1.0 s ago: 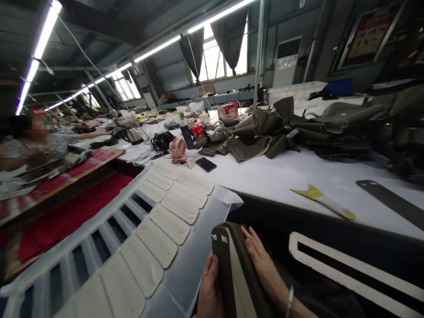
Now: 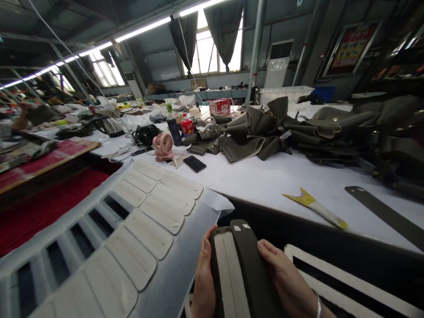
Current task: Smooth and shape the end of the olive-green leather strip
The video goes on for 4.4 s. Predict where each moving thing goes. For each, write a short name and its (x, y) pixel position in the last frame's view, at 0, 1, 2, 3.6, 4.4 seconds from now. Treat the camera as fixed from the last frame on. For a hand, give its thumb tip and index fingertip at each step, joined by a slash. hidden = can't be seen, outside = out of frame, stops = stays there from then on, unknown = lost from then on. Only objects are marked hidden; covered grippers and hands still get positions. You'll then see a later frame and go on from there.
olive-green leather strip with cream backing: (255, 274) (241, 279) (239, 276) (251, 300) (257, 310)
olive-green leather bag body: (229, 278) (223, 289) (222, 289) hidden hidden
left hand: (208, 241)/(213, 229) (218, 235)/(227, 230) (222, 238)/(227, 230) (223, 233)/(226, 231) (227, 235)/(227, 233)
right hand: (258, 242)/(258, 254) (245, 253)/(250, 272) (243, 251)/(247, 269) outside outside

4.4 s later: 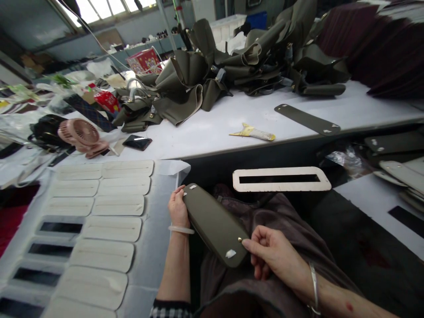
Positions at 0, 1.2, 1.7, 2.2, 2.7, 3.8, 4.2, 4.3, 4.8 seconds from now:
olive-green leather strip with cream backing: (215, 225) (215, 231) (212, 232) (205, 230) (203, 227) (198, 219) (200, 218) (199, 218) (194, 222)
left hand: (182, 189)/(186, 188) (183, 189)/(187, 186) (183, 196)/(181, 192) (191, 217)/(185, 213) (193, 215)/(187, 210) (177, 211)/(180, 202) (180, 211)/(183, 204) (178, 210)/(181, 203) (174, 197)/(176, 190)
right hand: (241, 238)/(253, 246) (240, 241)/(236, 237) (214, 213)/(211, 201) (201, 210)/(200, 200) (199, 206)/(197, 205) (192, 206)/(195, 184) (193, 197)/(197, 202) (194, 196)/(195, 201) (184, 205)/(191, 197)

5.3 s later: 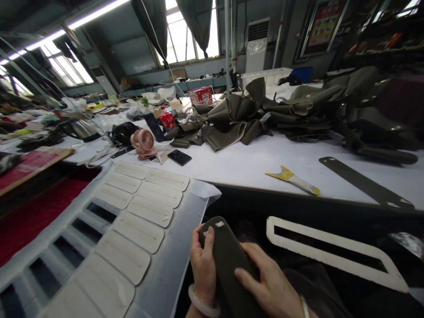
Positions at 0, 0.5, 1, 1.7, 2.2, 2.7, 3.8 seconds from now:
olive-green leather strip with cream backing: (230, 274) (247, 286) (227, 307) (230, 276) (243, 259) (248, 263) (243, 279)
olive-green leather bag body: hidden hidden (213, 280) (241, 251) (240, 227) (243, 223) (258, 253)
left hand: (212, 230)/(211, 226) (204, 255)/(205, 236) unknown

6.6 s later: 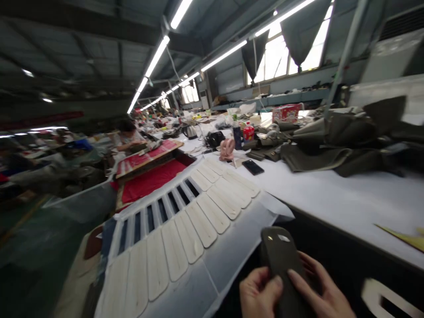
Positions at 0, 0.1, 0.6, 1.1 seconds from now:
olive-green leather strip with cream backing: (286, 278) (282, 292) (288, 294) (301, 300)
left hand: (279, 277)/(281, 273) (273, 270)/(270, 259) (279, 275)/(267, 259) (292, 281)/(279, 265)
right hand: (293, 272)/(296, 256) (296, 290)/(296, 263) (303, 283)/(299, 273) (311, 274)/(310, 282)

